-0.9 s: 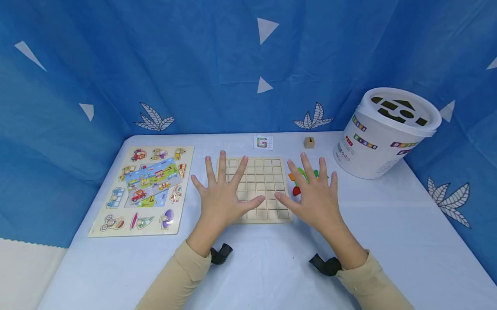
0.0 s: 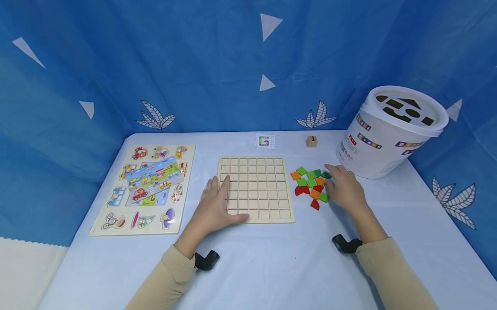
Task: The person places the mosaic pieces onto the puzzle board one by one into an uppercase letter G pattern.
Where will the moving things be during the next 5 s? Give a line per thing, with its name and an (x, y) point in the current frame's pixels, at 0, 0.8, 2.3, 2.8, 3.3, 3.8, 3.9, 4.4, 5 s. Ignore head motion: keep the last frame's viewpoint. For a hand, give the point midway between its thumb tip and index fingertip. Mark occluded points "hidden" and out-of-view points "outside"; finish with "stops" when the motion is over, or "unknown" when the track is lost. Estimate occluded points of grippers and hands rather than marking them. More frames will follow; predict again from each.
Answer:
dark green quarter-circle tile: (318, 172) (317, 172) (279, 162) (261, 167) stops
orange square tile: (296, 176) (296, 176) (296, 176) (296, 176) (296, 176) (296, 176) (296, 176) (296, 175) (283, 165)
right hand: (326, 175) (320, 173) (279, 162) (260, 165) (272, 164) (304, 169) (302, 171) (296, 176) (282, 166)

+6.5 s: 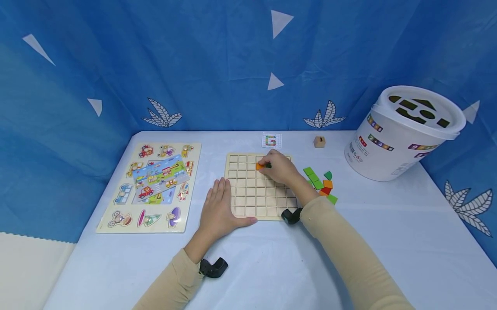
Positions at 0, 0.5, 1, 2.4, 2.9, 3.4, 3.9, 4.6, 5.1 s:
light green square tile: (308, 171) (308, 171) (307, 172) (275, 161) (253, 164) stops
right hand: (258, 169) (286, 164) (309, 172) (275, 161) (252, 164) (249, 165) (250, 167) (306, 166) (327, 174)

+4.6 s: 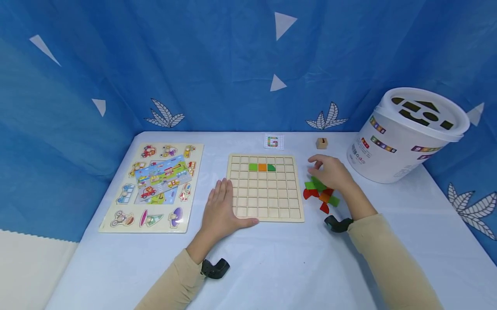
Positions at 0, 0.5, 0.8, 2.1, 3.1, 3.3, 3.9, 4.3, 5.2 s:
dark green quarter-circle tile: (331, 176) (331, 176) (331, 175) (315, 167) (252, 165) (247, 167) stops
right hand: (308, 167) (329, 176) (330, 179) (317, 168) (253, 164) (247, 166) (243, 167) (243, 169) (294, 176)

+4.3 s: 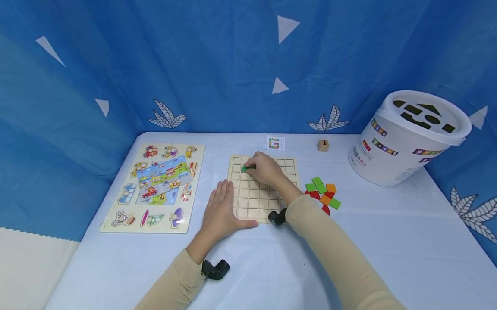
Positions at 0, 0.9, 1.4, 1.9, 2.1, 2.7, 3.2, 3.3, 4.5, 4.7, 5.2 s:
light green square tile: (317, 181) (317, 181) (317, 181) (316, 180) (316, 179) (287, 169) (251, 174) (247, 174) stops
right hand: (245, 170) (295, 177) (317, 183) (317, 182) (316, 180) (287, 169) (250, 173) (246, 174) (246, 177) (253, 176) (291, 179)

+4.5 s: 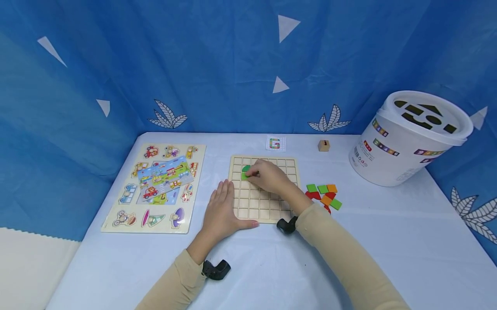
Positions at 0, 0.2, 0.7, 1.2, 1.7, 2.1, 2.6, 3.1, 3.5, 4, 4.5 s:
orange square tile: (332, 189) (332, 189) (332, 188) (332, 187) (332, 188) (325, 180) (281, 176) (249, 182) (245, 184) stops
right hand: (246, 178) (254, 176) (292, 179) (328, 186) (334, 190) (325, 180) (280, 175) (248, 182) (243, 184) (245, 189) (279, 183)

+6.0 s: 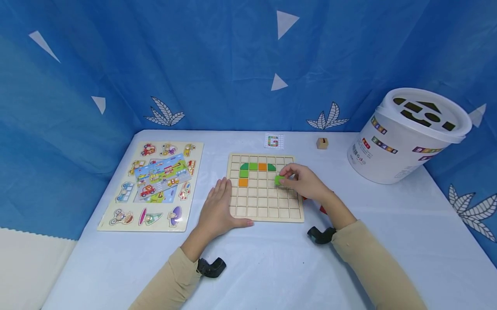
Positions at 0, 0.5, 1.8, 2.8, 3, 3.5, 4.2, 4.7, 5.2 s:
light green square tile: (279, 180) (246, 189) (242, 191) stops
red quarter-circle tile: (306, 194) (306, 194) hidden (307, 192) (306, 192) (300, 191) (245, 197) (242, 199) (242, 200)
right hand: (279, 180) (246, 189) (267, 191) (305, 195) (305, 195) (298, 191) (243, 199) (239, 202) (245, 205)

